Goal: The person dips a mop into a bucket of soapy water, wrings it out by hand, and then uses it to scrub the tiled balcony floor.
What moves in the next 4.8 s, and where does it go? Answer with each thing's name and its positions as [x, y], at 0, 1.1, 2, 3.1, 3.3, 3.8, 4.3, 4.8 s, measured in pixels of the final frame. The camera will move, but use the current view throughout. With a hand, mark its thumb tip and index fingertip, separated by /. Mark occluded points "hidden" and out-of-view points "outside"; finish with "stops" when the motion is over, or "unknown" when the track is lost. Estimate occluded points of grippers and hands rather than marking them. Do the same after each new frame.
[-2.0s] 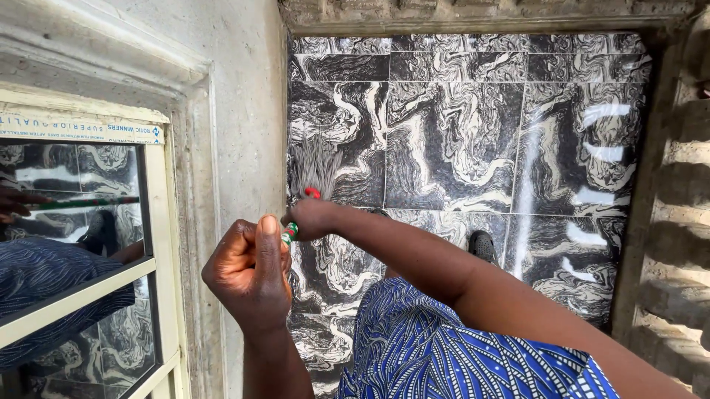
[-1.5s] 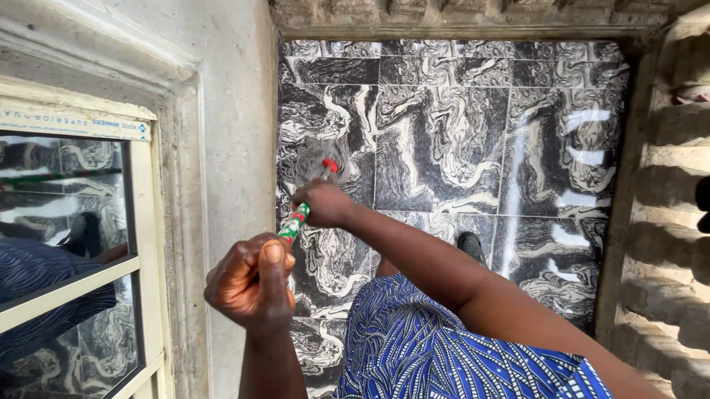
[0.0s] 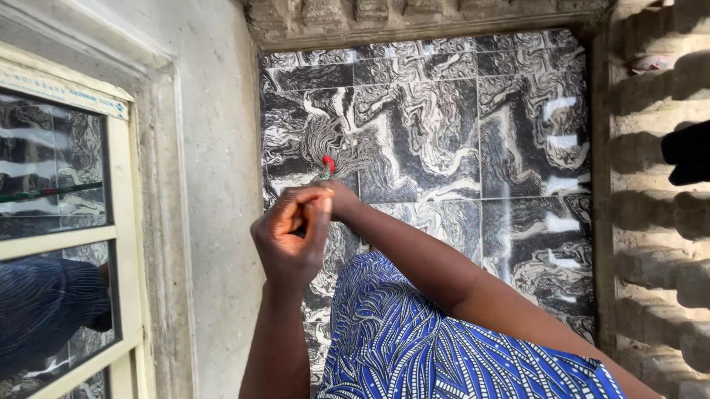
string mop with green patterned handle: [327, 170] [464, 268] [285, 391] [351, 398] outside [421, 316] outside [461, 314]
left hand: [327, 200]/[325, 191] [476, 339]/[464, 359] outside outside outside outside outside outside
right hand: [305, 211]/[305, 198] [416, 266]/[426, 267] [279, 395]/[287, 382] [343, 358]/[352, 356] [359, 354]/[361, 345] [371, 303]/[381, 301] [448, 368]/[447, 360] [413, 319]/[421, 309]

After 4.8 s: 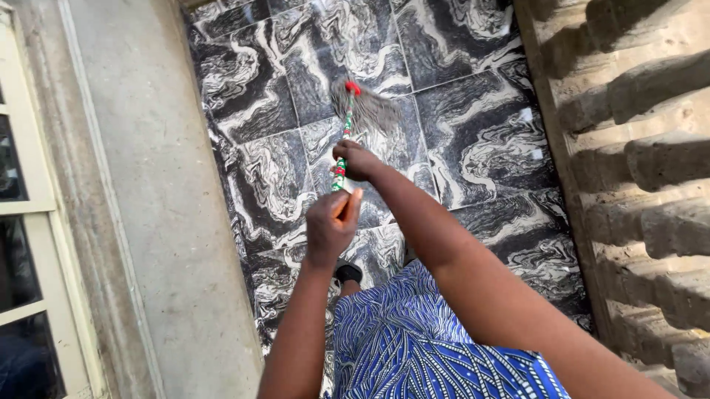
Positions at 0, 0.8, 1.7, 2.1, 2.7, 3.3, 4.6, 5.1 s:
string mop with green patterned handle: [348, 120] [476, 208] [374, 287] [472, 252] [488, 167] [437, 30] outside [365, 53]
left hand: [355, 193]/[351, 207] [408, 206]/[412, 227] [331, 343]/[344, 352] [475, 317]/[474, 325] [472, 214]/[461, 232] [407, 99]/[413, 114] [492, 20]/[475, 43] [465, 80]/[449, 98]
right hand: [332, 169]/[339, 160] [421, 211]/[426, 207] [342, 292]/[335, 278] [424, 246]/[425, 234] [439, 175]/[444, 179] [400, 90]/[403, 84] [426, 42]/[439, 32] [358, 120]/[356, 110]

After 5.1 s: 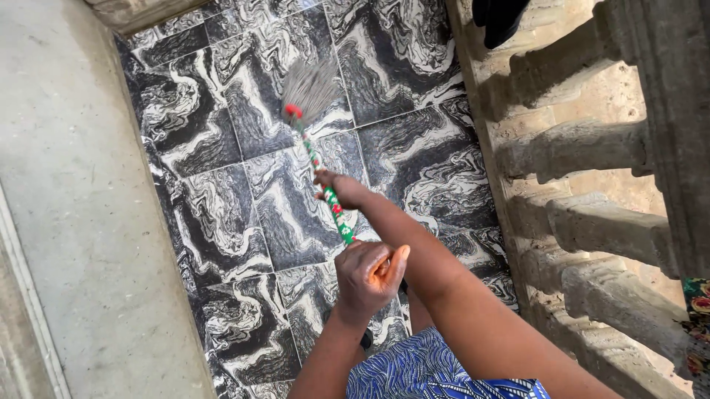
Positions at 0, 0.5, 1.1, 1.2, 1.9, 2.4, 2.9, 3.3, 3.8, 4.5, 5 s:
string mop with green patterned handle: [312, 153] [334, 213] [471, 309] [462, 334] outside outside outside outside outside outside outside
left hand: [404, 245]/[387, 267] [295, 325]/[306, 320] outside outside outside outside outside outside outside outside outside
right hand: [316, 194]/[314, 179] [320, 236]/[325, 231] [433, 292]/[428, 279] [419, 311]/[417, 293] [424, 373]/[421, 362] [502, 377]/[503, 367] [522, 396]/[521, 383] outside outside outside outside

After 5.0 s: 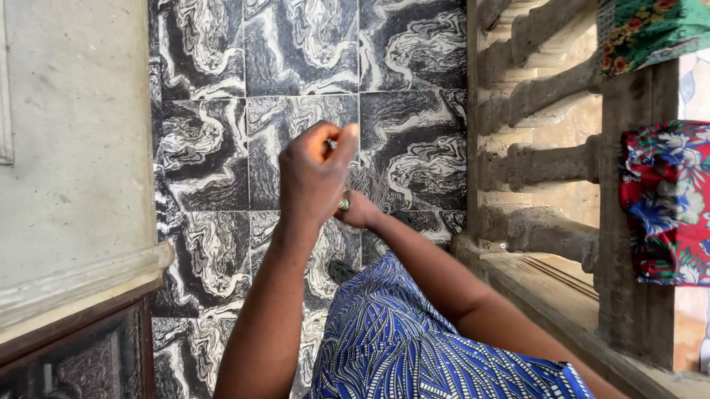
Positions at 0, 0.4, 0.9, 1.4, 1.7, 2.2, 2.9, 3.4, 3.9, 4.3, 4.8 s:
string mop with green patterned handle: [361, 186] [403, 197] [443, 213] [390, 242] [352, 264] [372, 223] [339, 82] [306, 127] [295, 119] [264, 79] [285, 71]
left hand: [352, 130]/[350, 147] [388, 181]/[387, 200] [423, 229]/[412, 240] [363, 231]/[357, 227] [335, 167]/[334, 167] [427, 155]/[419, 138] [407, 87]/[410, 78] [410, 87]/[407, 75] [381, 110]/[379, 92] [338, 71]/[338, 79] [353, 79]/[356, 63]
right hand: [329, 213]/[331, 204] [375, 194]/[377, 190] [407, 196]/[411, 188] [343, 182]/[353, 163] [364, 187]/[359, 173] [426, 169]/[422, 187] [404, 93]/[406, 107] [488, 4]/[491, 61] [363, 89]/[378, 130] [304, 98]/[318, 114] [295, 90]/[321, 109]

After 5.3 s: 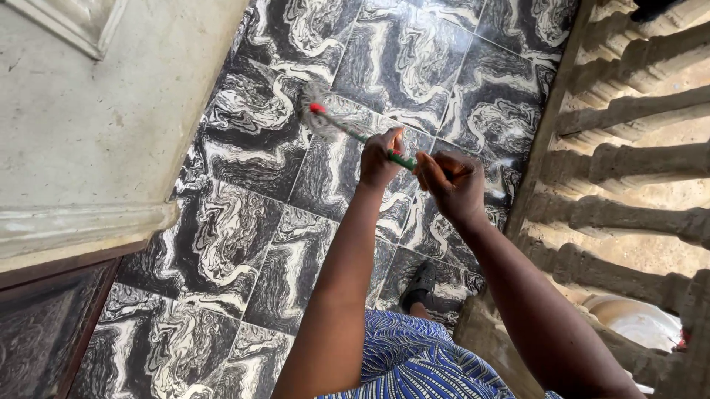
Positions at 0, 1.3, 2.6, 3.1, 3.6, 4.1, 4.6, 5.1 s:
string mop with green patterned handle: [353, 133] [268, 183] [330, 258] [222, 198] [264, 174] [247, 176] [259, 107] outside
left hand: [401, 137]/[403, 127] [334, 172]/[331, 175] [388, 228]/[378, 237] [287, 197]/[283, 201] [337, 147]/[331, 161] [315, 150]/[314, 159] [321, 94]/[316, 99] outside/[338, 0]
right hand: [421, 155]/[417, 173] [340, 198]/[354, 219] [389, 292]/[405, 307] [281, 256]/[299, 258] [327, 126]/[336, 147] [319, 150]/[329, 173] [337, 77]/[353, 96] outside

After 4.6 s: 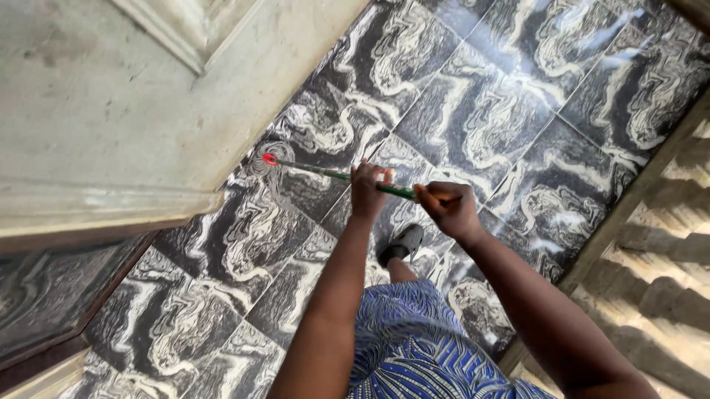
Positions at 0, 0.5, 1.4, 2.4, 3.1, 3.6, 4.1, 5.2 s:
string mop with green patterned handle: [331, 174] [405, 48] [470, 11] outside outside outside outside outside
left hand: [390, 170]/[383, 171] [449, 88]/[437, 84] [529, 21]/[518, 42] outside outside outside outside outside
right hand: [417, 188]/[425, 209] [463, 93]/[469, 118] outside outside outside outside outside outside

